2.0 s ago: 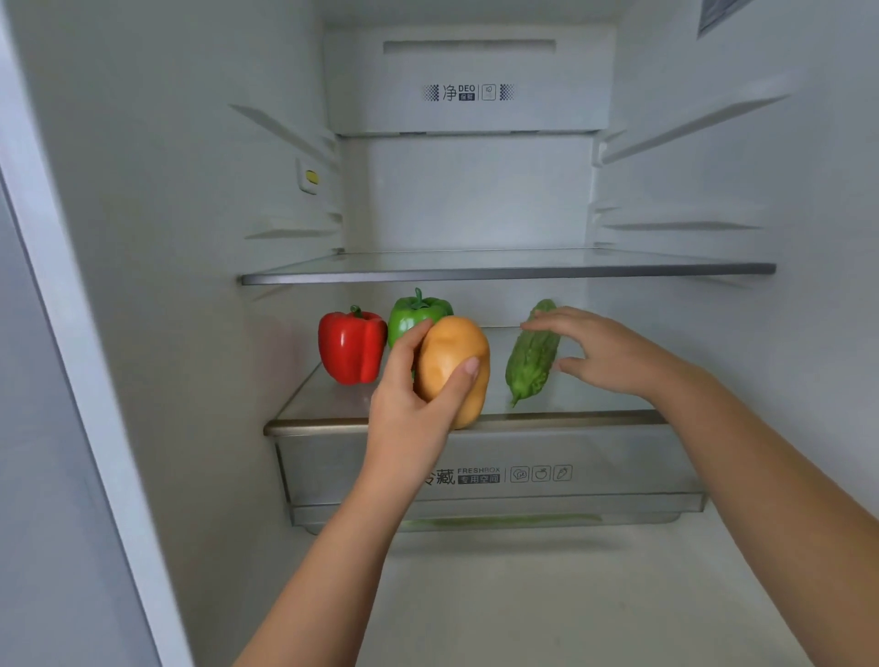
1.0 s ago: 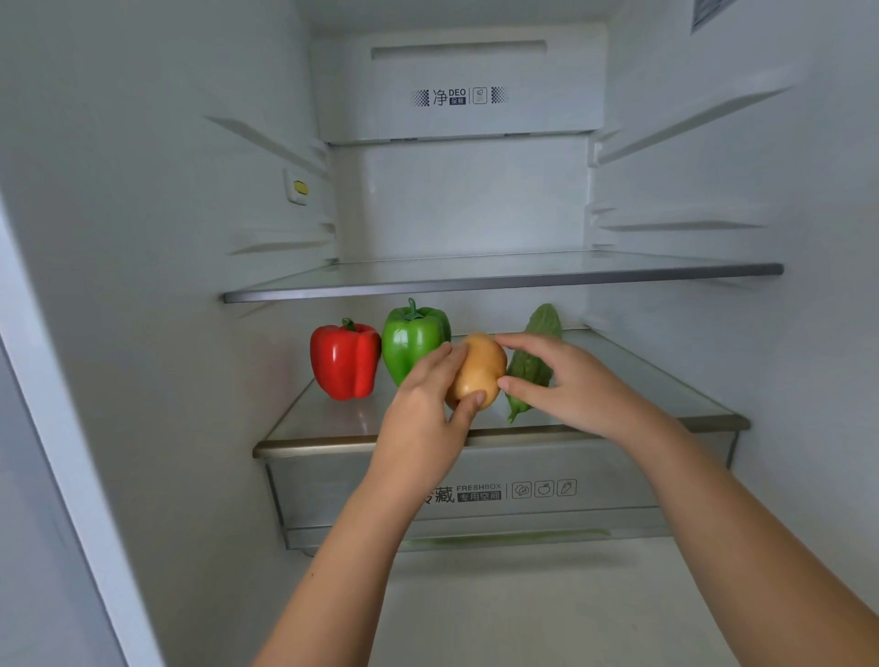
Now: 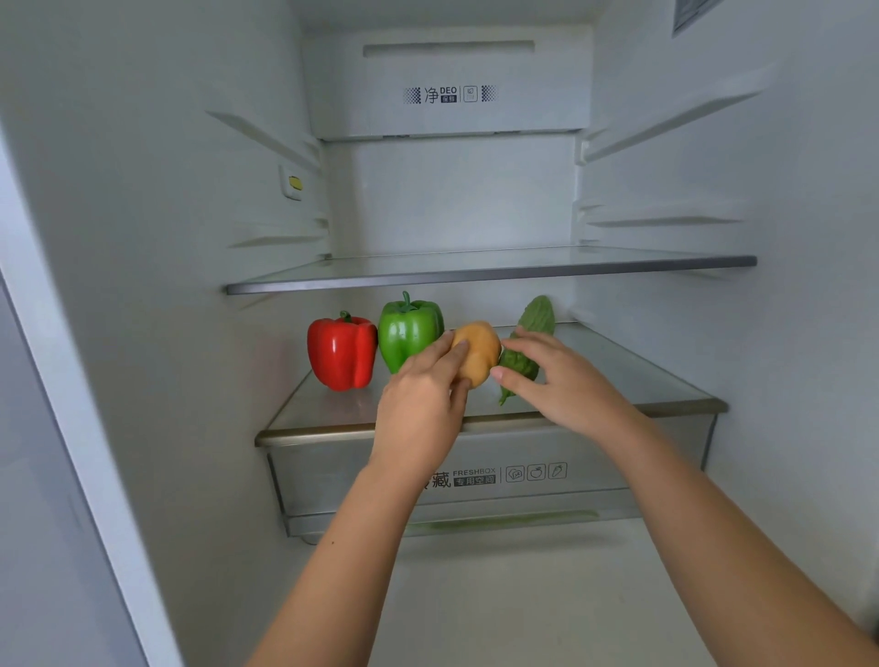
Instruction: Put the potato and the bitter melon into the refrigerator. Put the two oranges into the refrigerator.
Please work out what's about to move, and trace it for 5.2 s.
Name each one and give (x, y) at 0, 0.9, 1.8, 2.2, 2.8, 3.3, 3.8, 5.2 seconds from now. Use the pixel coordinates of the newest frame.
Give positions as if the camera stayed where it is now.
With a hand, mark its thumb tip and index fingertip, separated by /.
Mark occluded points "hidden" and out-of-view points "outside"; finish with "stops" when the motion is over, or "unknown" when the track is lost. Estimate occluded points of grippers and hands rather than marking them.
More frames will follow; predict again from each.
yellow potato: (474, 353) (455, 371) hidden hidden hidden hidden hidden hidden
left hand: (463, 378)/(464, 335) (432, 517)/(426, 473) unknown
right hand: (490, 366)/(496, 331) (515, 490)/(522, 449) unknown

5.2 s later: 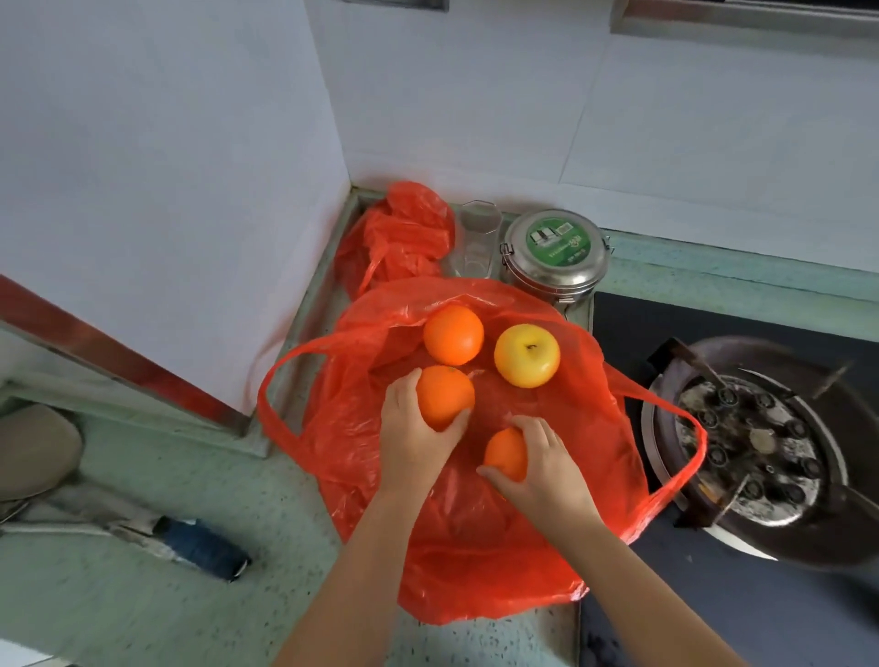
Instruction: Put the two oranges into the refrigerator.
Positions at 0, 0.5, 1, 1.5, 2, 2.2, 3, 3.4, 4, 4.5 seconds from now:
large round orange: (445, 396) (399, 441) (398, 504) outside outside hidden hidden hidden hidden hidden
flattened orange: (510, 454) (485, 470) (504, 487) (479, 625) outside outside hidden hidden hidden hidden
left hand: (466, 410)/(421, 369) (419, 449)/(365, 413) (436, 514)/(357, 476) outside outside unknown
right hand: (477, 464)/(505, 411) (465, 501)/(487, 427) (487, 530)/(505, 443) outside/(463, 576) outside unknown

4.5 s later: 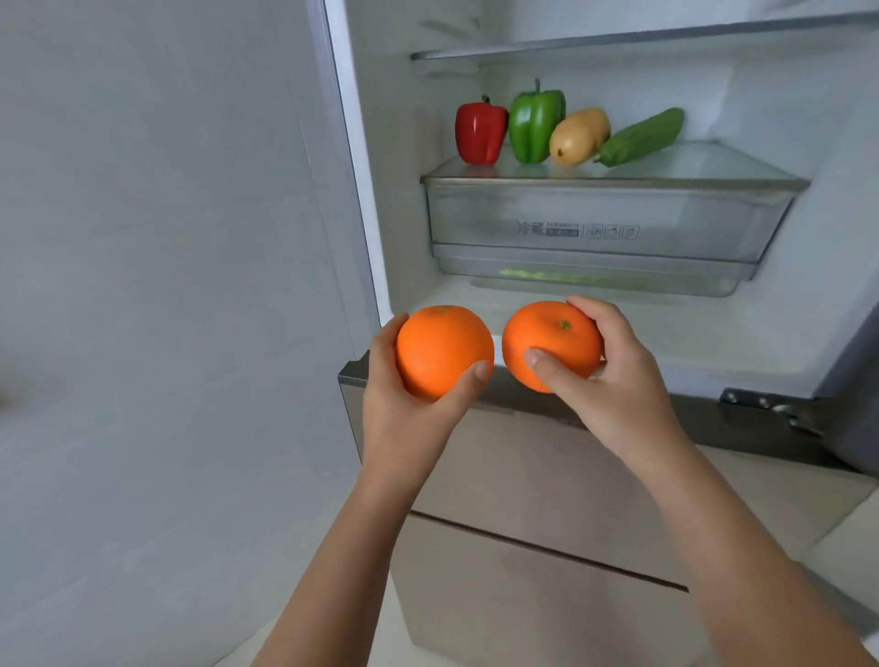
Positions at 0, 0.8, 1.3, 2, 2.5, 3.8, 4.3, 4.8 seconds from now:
large round orange: (444, 352) (508, 100) outside outside stops
flattened orange: (552, 345) (598, 111) outside outside (620, 6) stops
left hand: (494, 366)/(415, 305) (538, 104)/(490, 66) outside outside (560, 10)/outside outside (564, 136)/(572, 114) (635, 319)/(658, 299)
right hand: (524, 350)/(562, 287) (578, 112)/(615, 63) outside outside (605, 11)/outside outside (597, 118)/(620, 87) (668, 337)/(711, 317)

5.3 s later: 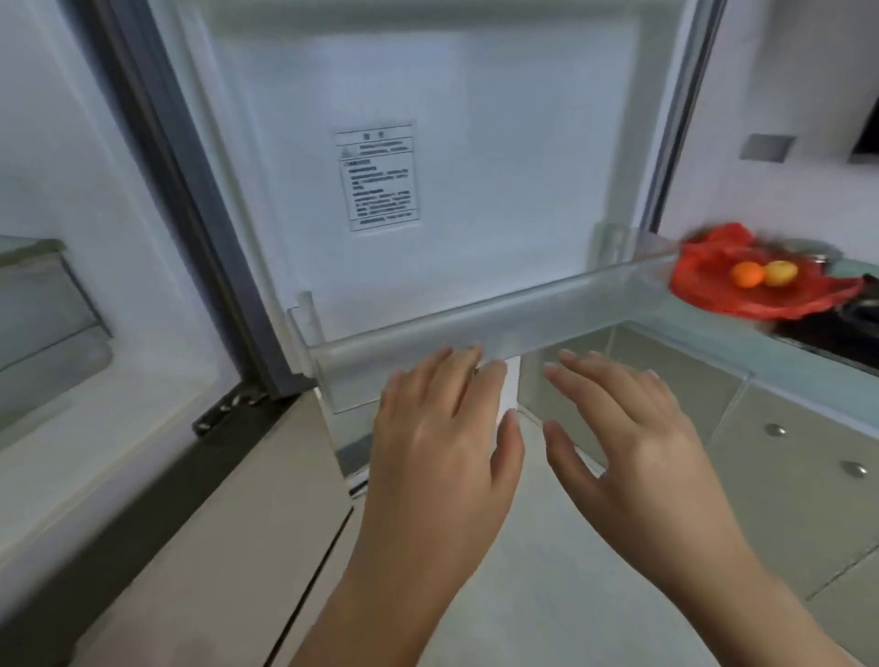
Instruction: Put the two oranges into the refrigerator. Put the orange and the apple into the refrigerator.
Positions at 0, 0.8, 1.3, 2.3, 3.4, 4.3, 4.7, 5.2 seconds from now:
small round orange: (747, 275) (747, 275) (747, 275) (747, 275) (751, 274) (736, 274) (757, 246) (750, 249)
yellow apple: (780, 272) (780, 272) (780, 272) (780, 272) (781, 270) (769, 268) (787, 246) (778, 234)
left hand: (503, 406)/(491, 366) outside (859, 278)/(850, 273) (791, 249)/(781, 247) (764, 275)/(750, 267) (749, 279)/(729, 264) (775, 249)/(745, 241) (774, 252)/(739, 237)
right hand: (552, 416)/(549, 370) outside outside (823, 263)/(825, 257) (776, 272)/(790, 266) (756, 272)/(778, 260) (772, 251)/(800, 237) (770, 243)/(784, 221)

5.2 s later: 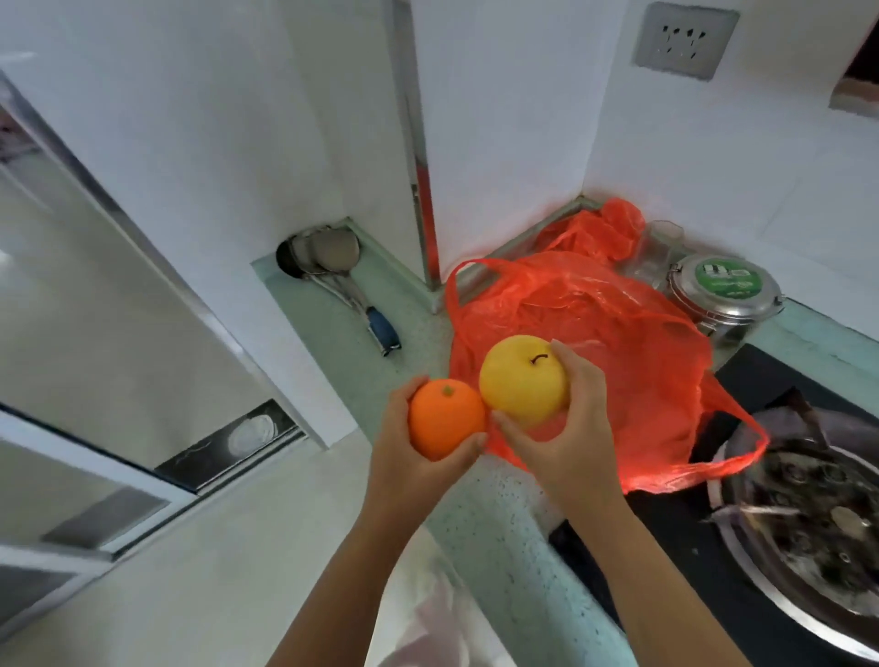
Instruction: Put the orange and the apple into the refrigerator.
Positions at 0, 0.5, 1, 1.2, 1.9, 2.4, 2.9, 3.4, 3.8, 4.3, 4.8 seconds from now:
small round orange: (448, 418) outside hidden hidden hidden hidden hidden hidden hidden hidden hidden
yellow apple: (523, 380) (253, 546) outside hidden hidden hidden hidden hidden hidden hidden hidden
left hand: (495, 440)/(435, 375) outside/(93, 640) unknown
right hand: (491, 413)/(549, 339) (211, 641)/(260, 479) unknown

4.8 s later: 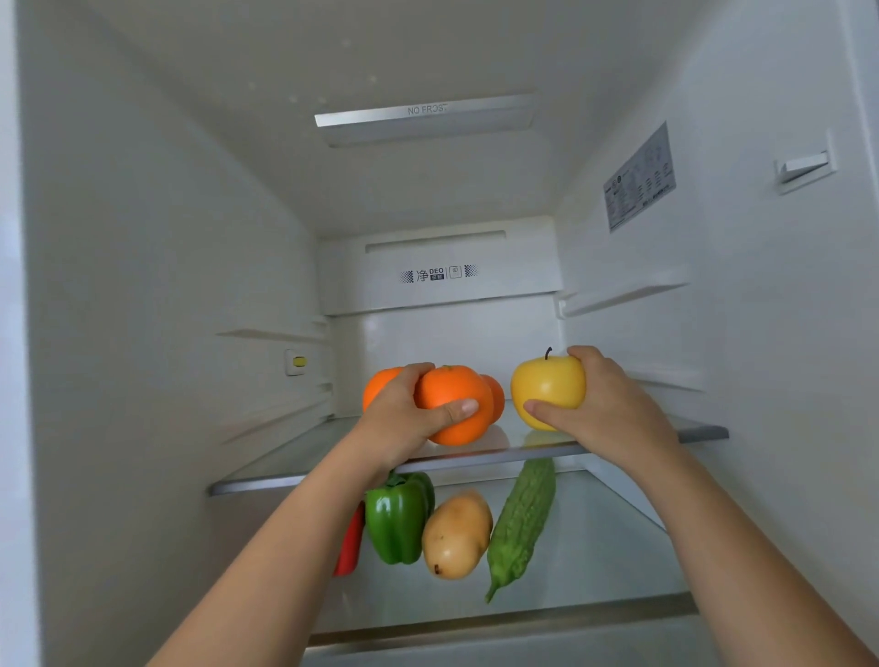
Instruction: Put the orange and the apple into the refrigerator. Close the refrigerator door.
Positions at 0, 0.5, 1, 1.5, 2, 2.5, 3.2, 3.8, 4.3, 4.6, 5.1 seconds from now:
left hand: (479, 401)/(441, 359) (468, 391)/(427, 346) (471, 390)/(438, 346) (473, 396)/(436, 347) (434, 422)/(400, 365) outside/(385, 640) unknown
right hand: (523, 401)/(563, 345) (524, 402)/(566, 342) (524, 402)/(566, 342) (524, 401)/(569, 341) (549, 399)/(583, 333) outside/(555, 590) unknown

